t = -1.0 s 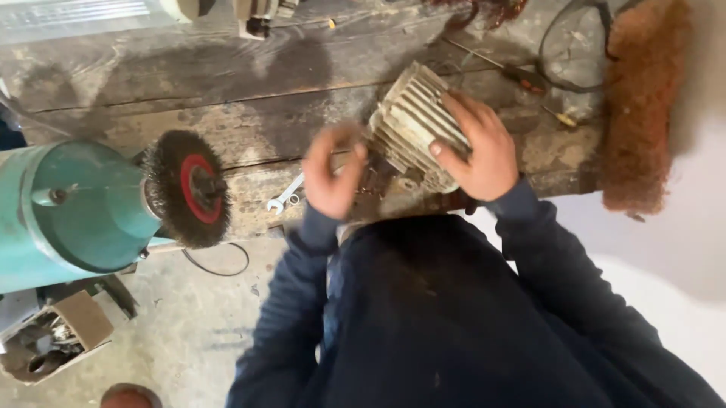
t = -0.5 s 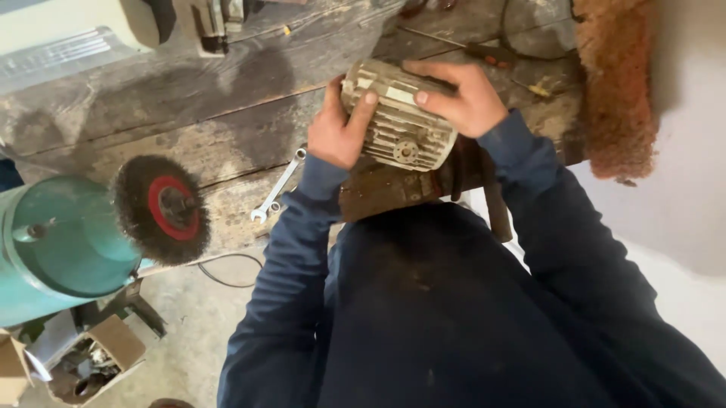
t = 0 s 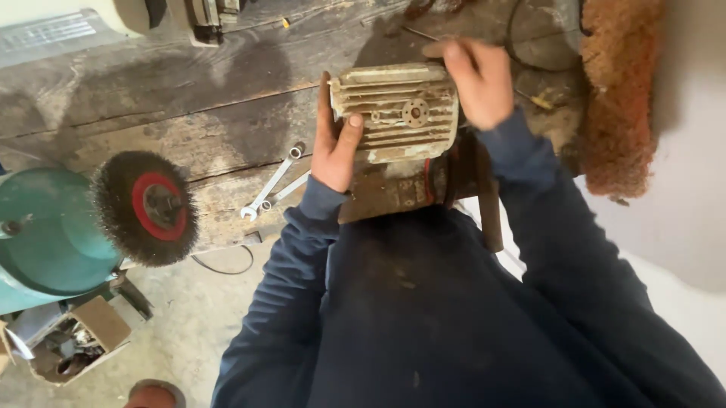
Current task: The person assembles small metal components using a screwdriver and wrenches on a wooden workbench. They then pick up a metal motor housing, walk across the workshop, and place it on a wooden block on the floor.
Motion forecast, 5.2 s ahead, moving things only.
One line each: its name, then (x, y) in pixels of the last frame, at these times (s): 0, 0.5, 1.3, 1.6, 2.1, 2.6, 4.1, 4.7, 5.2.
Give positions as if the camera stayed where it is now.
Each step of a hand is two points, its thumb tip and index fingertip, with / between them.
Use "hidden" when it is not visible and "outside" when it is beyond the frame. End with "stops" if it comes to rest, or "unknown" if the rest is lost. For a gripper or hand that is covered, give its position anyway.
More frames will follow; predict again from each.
ribbed metal motor housing: (394, 112) (385, 112) (396, 113) (393, 107) (365, 131) (308, 344) (333, 384) (352, 374) (386, 372)
hammer with wooden handle: (488, 190) (488, 190) (488, 190) (488, 190) (488, 190) (488, 190) hidden (264, 265) (230, 350)
left hand: (357, 117)/(325, 73) (361, 115)/(330, 90) (338, 118)/(340, 103) (364, 132)/(353, 113) (342, 178)/(320, 160) (311, 385)/(301, 369) (319, 388)/(320, 385) (344, 375)/(354, 372) (369, 376)/(388, 367)
right hand: (446, 49)/(432, 48) (383, 126)/(390, 56) (424, 147)/(443, 55) (497, 170)/(507, 140) (534, 173)/(537, 160) (436, 157)/(430, 144) (413, 199)/(438, 179) (319, 280)/(330, 260) (230, 333)/(224, 322)

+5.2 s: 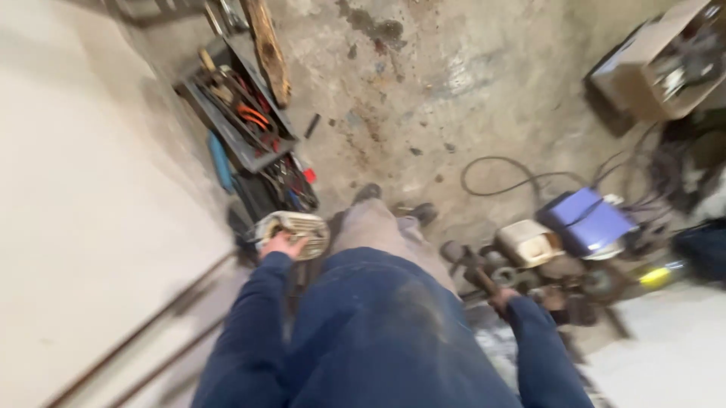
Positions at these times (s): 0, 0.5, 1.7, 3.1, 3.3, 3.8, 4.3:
ribbed metal motor housing: (294, 235) (293, 270) (305, 127) (348, 64) (355, 68) (343, 85) (351, 77)
hammer with wooden handle: (476, 273) (475, 174) (361, 75) (430, 102) (434, 106) (425, 111) (425, 111)
left hand: (313, 233)/(293, 226) (305, 246)/(294, 254) (309, 136)/(306, 138) (338, 77)/(337, 75) (346, 73)/(343, 70) (337, 98)/(344, 97) (365, 108)/(366, 107)
right hand: (477, 285)/(483, 288) (484, 192)/(494, 193) (365, 85)/(358, 74) (412, 117)/(412, 109) (422, 118)/(422, 110) (402, 104)/(404, 101) (350, 71)/(347, 42)

